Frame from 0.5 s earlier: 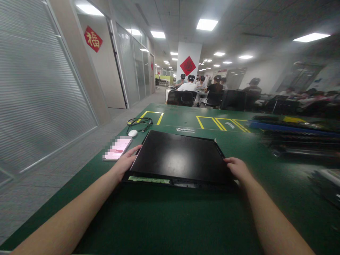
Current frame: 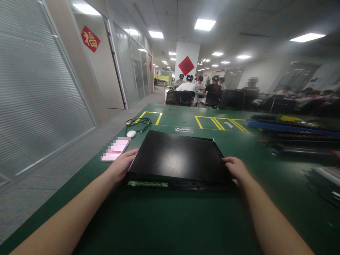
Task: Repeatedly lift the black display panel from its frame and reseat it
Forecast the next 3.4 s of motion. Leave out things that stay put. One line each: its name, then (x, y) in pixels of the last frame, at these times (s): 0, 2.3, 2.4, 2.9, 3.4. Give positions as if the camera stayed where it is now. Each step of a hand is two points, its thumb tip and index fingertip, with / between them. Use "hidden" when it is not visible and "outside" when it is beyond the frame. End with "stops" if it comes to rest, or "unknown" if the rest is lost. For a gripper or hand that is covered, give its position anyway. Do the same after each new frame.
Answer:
black display panel: (180, 154) (243, 147) (244, 148) stops
left hand: (142, 156)/(146, 149) (147, 165)/(147, 156) (147, 166)/(147, 156) unknown
right hand: (227, 166)/(221, 161) (258, 154)/(261, 154) (260, 156)/(266, 157) unknown

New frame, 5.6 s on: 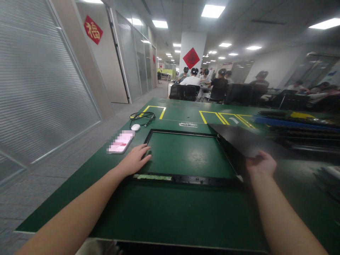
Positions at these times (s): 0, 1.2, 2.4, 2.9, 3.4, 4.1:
black display panel: (247, 142) (184, 144) (182, 145) (184, 148) stops
left hand: (151, 155)/(151, 148) (137, 143)/(142, 137) (143, 147)/(145, 142) (147, 151)/(148, 144) (148, 151)/(148, 146) (148, 154)/(150, 143)
right hand: (257, 151)/(260, 147) (230, 152)/(227, 148) (233, 151)/(232, 148) (234, 152)/(232, 150) (233, 153)/(232, 151) (231, 155)/(229, 153)

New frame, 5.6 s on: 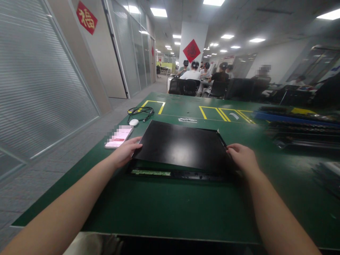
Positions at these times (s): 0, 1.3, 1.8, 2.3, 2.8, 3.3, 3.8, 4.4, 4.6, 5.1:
left hand: (145, 147)/(148, 137) (145, 144)/(149, 136) (145, 141)/(147, 135) (146, 148)/(146, 142) (146, 150)/(145, 145) (146, 151)/(145, 145) (146, 152)/(146, 145) (148, 161)/(150, 147) (144, 167)/(151, 151) (144, 167)/(152, 153)
right hand: (229, 150)/(227, 149) (231, 158)/(226, 153) stops

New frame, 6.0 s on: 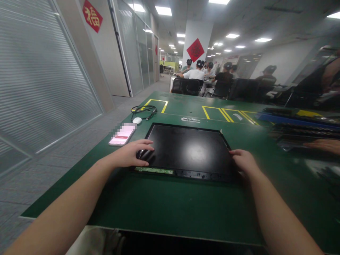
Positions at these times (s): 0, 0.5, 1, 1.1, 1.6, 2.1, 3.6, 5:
left hand: (148, 162)/(154, 151) (145, 146)/(148, 144) (144, 146)/(149, 143) (144, 146)/(149, 142) (143, 147)/(149, 142) (143, 146)/(148, 141) (143, 139)/(144, 134) (147, 140)/(151, 136)

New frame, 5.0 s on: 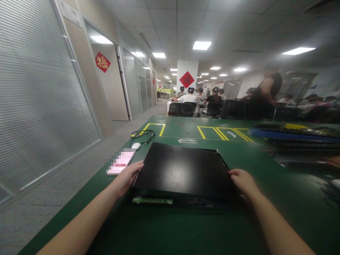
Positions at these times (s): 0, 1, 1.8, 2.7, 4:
black display panel: (184, 169) (186, 164) (205, 160) (253, 159) (249, 160)
left hand: (146, 166)/(150, 161) (147, 165)/(149, 154) (148, 167)/(152, 162) (150, 180)/(152, 170) (151, 180)/(152, 169)
right hand: (233, 177)/(227, 174) (229, 168)/(228, 168) (252, 164)/(251, 163) (271, 170)/(276, 170) (258, 174)/(264, 174)

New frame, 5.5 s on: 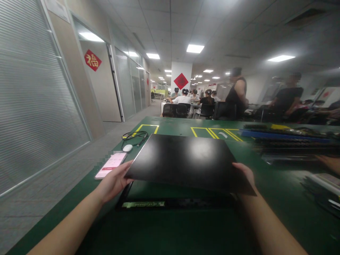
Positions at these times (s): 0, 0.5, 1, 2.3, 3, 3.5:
black display panel: (187, 161) (176, 162) (175, 164) (175, 169) stops
left hand: (133, 165)/(139, 161) (130, 165)/(133, 156) (131, 169)/(132, 162) (133, 179)/(137, 161) (136, 180)/(138, 167) (139, 181)/(140, 168)
right hand: (231, 165)/(231, 164) (219, 168)/(215, 166) (220, 169)/(219, 163) (221, 168)/(220, 166) stops

